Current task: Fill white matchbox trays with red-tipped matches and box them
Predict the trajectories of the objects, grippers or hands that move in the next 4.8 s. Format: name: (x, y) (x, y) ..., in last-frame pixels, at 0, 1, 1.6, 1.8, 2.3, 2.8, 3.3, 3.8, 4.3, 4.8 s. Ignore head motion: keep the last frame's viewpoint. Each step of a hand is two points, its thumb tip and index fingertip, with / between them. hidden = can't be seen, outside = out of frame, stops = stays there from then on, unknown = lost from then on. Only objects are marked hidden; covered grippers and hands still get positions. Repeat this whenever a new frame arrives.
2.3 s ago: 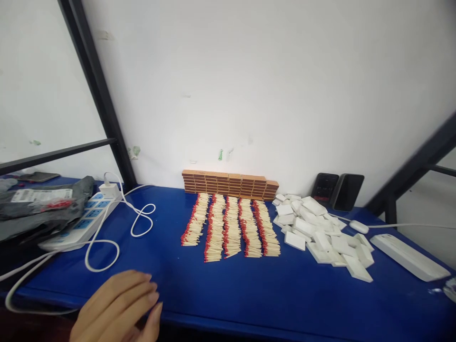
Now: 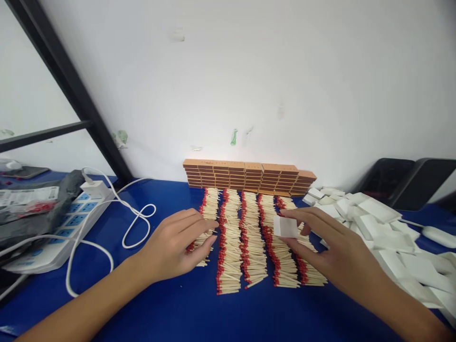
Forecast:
white matchbox tray: (286, 226) (276, 231) (235, 226) (231, 234) (224, 221) (226, 226) (227, 227) (226, 228) (228, 232) (234, 242)
red-tipped match: hidden hidden hidden hidden hidden hidden hidden hidden (252, 233) (236, 247)
left hand: (211, 237)/(219, 227) (218, 245)/(225, 234) (231, 251)/(230, 221) (231, 253)/(233, 228) (222, 241)/(222, 216) (225, 246)/(224, 221) (225, 247)/(225, 223) (226, 248)/(225, 224) (227, 253)/(228, 229) (234, 267)/(233, 239)
right hand: (288, 232)/(282, 212) (280, 239)/(273, 220) (240, 240)/(234, 220) (241, 249)/(232, 228) (265, 225)/(264, 226) (256, 227)/(258, 223) (259, 226)/(260, 232) (260, 227)/(263, 234) (259, 231)/(262, 238) (246, 247)/(247, 251)

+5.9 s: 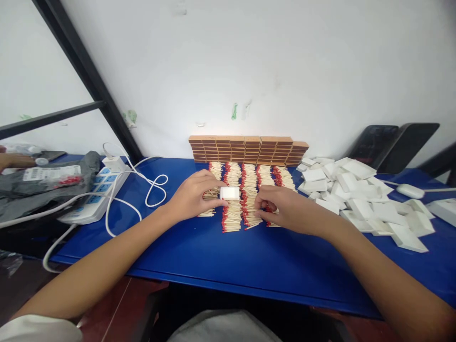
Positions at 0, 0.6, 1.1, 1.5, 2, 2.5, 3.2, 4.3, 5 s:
white matchbox tray: (229, 193) (231, 195) (230, 195) (234, 198) (237, 204) (237, 204) (231, 195) stops
small bunch of red-tipped matches: hidden (252, 199) (251, 200) (247, 197) (239, 203) (238, 203) hidden hidden hidden
left hand: (228, 206)/(227, 187) (229, 208)/(229, 191) (229, 208)/(229, 190) (234, 211)/(233, 192) (238, 217)/(237, 197) (238, 217)/(237, 197) (229, 208)/(228, 190) stops
right hand: (257, 211)/(263, 214) (257, 199)/(263, 203) (256, 202)/(261, 205) (252, 198)/(256, 201) (246, 203)/(247, 206) (246, 204)/(245, 206) (259, 211)/(257, 213) (258, 211)/(261, 215) (257, 209)/(261, 214)

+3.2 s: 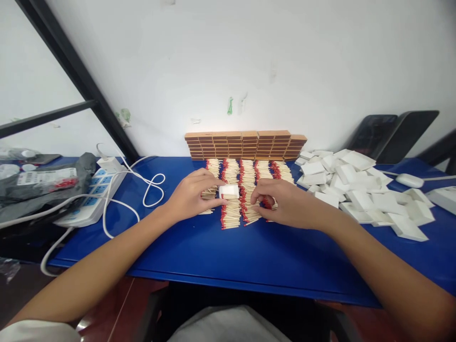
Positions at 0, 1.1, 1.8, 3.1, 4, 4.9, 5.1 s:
white matchbox tray: (229, 192) (229, 192) (229, 194) (237, 204) (231, 195) (231, 195) (235, 201)
red-tipped match: hidden hidden (250, 207) (239, 202) hidden hidden hidden
red-tipped match: hidden hidden hidden hidden hidden (249, 224) (244, 208)
left hand: (227, 205)/(225, 187) (227, 204)/(226, 187) (227, 206)/(227, 188) (238, 218)/(237, 196) (230, 208)/(229, 189) (230, 208)/(229, 189) (235, 214)/(235, 195)
right hand: (257, 207)/(256, 209) (256, 208)/(260, 211) (256, 205)/(260, 210) (247, 201)/(248, 205) (254, 203)/(255, 208) (254, 223)/(258, 225) (248, 206)/(254, 211)

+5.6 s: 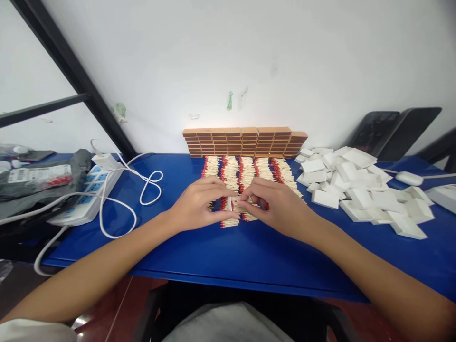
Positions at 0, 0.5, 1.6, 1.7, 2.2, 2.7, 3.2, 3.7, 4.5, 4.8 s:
white matchbox tray: (240, 204) (237, 201) (230, 193) (231, 194) (230, 195) (230, 195) (234, 198) (236, 202) (231, 195) (236, 201)
red-tipped match: hidden hidden hidden hidden hidden (250, 220) (243, 208) (239, 201) hidden hidden
red-tipped match: hidden hidden hidden hidden hidden hidden (255, 221) (255, 221) (251, 223) (242, 200)
left hand: (240, 219)/(240, 197) (236, 215)/(238, 194) (229, 205)/(229, 186) (230, 206)/(229, 187) (230, 206)/(229, 187) (230, 207)/(229, 188) (233, 211)/(232, 189) (236, 215)/(238, 195) (230, 208)/(230, 188) (235, 214)/(237, 193)
right hand: (241, 202)/(244, 206) (243, 198)/(241, 199) (263, 219)/(259, 223) (262, 218)/(257, 220) (261, 218)/(256, 222) (258, 222)/(260, 223) (248, 211)/(253, 214) (248, 201)/(251, 205) (260, 220)/(261, 224) (248, 201)/(252, 205)

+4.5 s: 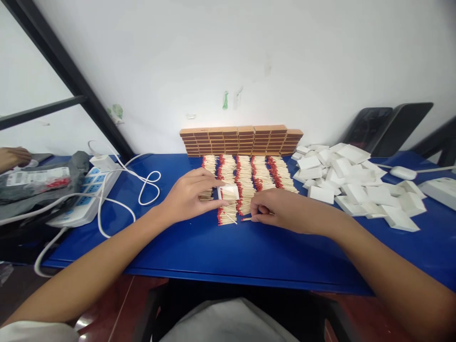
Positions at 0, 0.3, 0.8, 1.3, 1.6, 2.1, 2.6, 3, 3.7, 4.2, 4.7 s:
white matchbox tray: (228, 193) (233, 198) (234, 201) (226, 189) (227, 191) (227, 191) (226, 191) (230, 196) stops
red-tipped match: (248, 219) (238, 197) (235, 200) hidden hidden hidden hidden hidden hidden hidden hidden
red-tipped match: hidden hidden hidden hidden hidden (231, 214) (235, 203) (234, 200) hidden hidden hidden
red-tipped match: hidden hidden hidden hidden hidden (245, 237) (245, 237) (245, 237) (245, 237) (231, 230) (227, 228)
left hand: (227, 205)/(227, 186) (232, 211)/(234, 191) (235, 214)/(235, 194) (225, 199)/(222, 182) (227, 202)/(225, 185) (226, 202)/(225, 184) (227, 202)/(225, 184) (229, 208)/(229, 188) stops
right hand: (257, 216)/(258, 220) (244, 198)/(249, 202) (238, 202)/(240, 202) (234, 228)/(241, 223) (238, 218)/(242, 221) (237, 214)/(240, 218) (242, 203)/(245, 205) (242, 200)/(246, 203) (246, 224)/(246, 221) (236, 228)/(243, 231) (234, 225)/(237, 229)

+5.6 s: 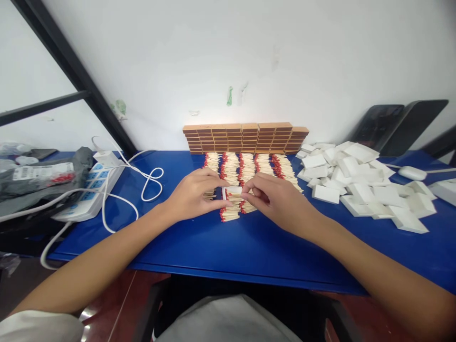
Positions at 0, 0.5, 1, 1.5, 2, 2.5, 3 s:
red-tipped match: hidden hidden hidden hidden (248, 213) (241, 200) (237, 197)
left hand: (233, 207)/(232, 186) (235, 210)/(235, 189) (236, 211)/(238, 192) (230, 200)/(229, 182) (230, 201)/(228, 183) (234, 207)/(233, 187) (237, 210)/(239, 193)
right hand: (245, 194)/(247, 198) (243, 193)/(244, 196) (243, 197)/(244, 200) (260, 211)/(261, 216) (258, 213)/(261, 217) (248, 201)/(251, 206) (242, 200)/(243, 202)

